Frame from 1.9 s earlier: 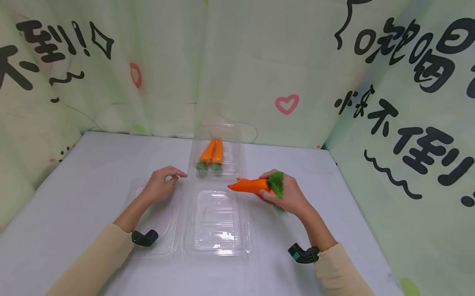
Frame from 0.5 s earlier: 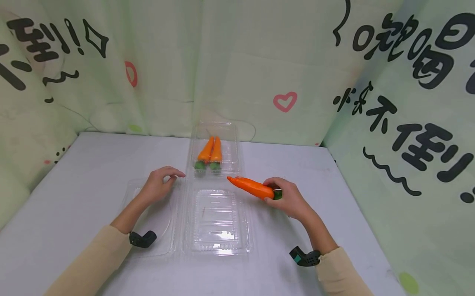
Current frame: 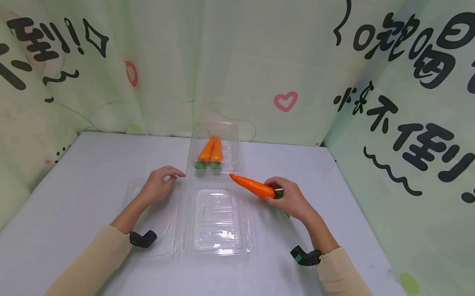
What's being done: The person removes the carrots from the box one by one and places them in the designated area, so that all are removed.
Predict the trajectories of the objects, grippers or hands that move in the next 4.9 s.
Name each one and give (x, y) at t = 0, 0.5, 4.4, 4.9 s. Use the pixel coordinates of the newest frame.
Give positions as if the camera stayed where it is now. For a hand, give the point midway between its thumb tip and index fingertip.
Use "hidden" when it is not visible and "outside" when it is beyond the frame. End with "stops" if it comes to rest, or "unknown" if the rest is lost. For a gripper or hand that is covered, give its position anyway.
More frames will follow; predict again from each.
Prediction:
large orange toy carrot with green leaves: (257, 187) (260, 186) hidden (265, 176)

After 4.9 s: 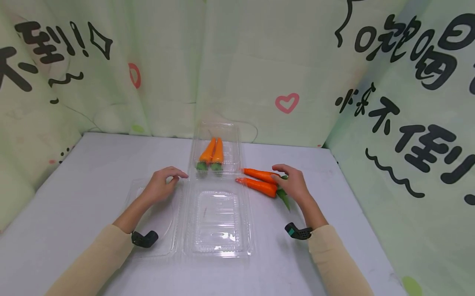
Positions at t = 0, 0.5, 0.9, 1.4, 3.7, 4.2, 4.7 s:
left hand: (194, 177) (195, 175) (195, 171) (196, 167) (201, 168) (202, 169) (201, 164)
right hand: (281, 171) (268, 169) (262, 169) (256, 167) (248, 164) (246, 164) (244, 167)

